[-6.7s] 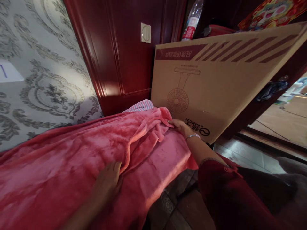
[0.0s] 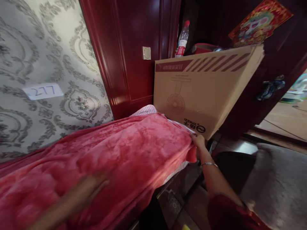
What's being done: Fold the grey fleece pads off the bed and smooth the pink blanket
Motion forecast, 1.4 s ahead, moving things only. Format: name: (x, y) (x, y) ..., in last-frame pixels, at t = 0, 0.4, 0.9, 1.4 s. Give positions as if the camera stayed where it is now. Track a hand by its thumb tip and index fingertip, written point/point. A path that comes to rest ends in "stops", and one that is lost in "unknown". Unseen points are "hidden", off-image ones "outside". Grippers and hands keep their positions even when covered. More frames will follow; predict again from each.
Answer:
pink fleece blanket: (103, 167) (126, 156) (143, 149) (150, 146)
right hand: (190, 134)/(189, 136) (189, 136)/(191, 137) (191, 132)/(189, 130) (190, 130)/(191, 129)

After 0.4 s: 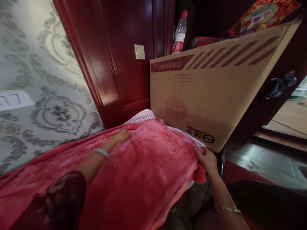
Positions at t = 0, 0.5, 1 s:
pink fleece blanket: (115, 179) (138, 167) (147, 161)
left hand: (132, 133)/(131, 135) (148, 123)/(147, 125) (149, 121)/(148, 121)
right hand: (195, 148)/(196, 149) (197, 145)/(194, 141) (195, 140)/(196, 139)

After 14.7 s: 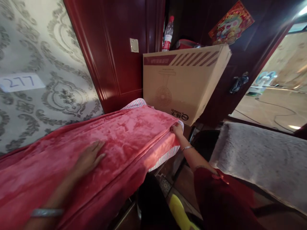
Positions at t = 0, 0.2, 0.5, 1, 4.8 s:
pink fleece blanket: hidden hidden (88, 158) (91, 162) (104, 151)
left hand: (103, 154)/(103, 145) (109, 157)/(110, 147) (110, 159)/(111, 148) (109, 161)/(111, 149) (91, 138)/(87, 137)

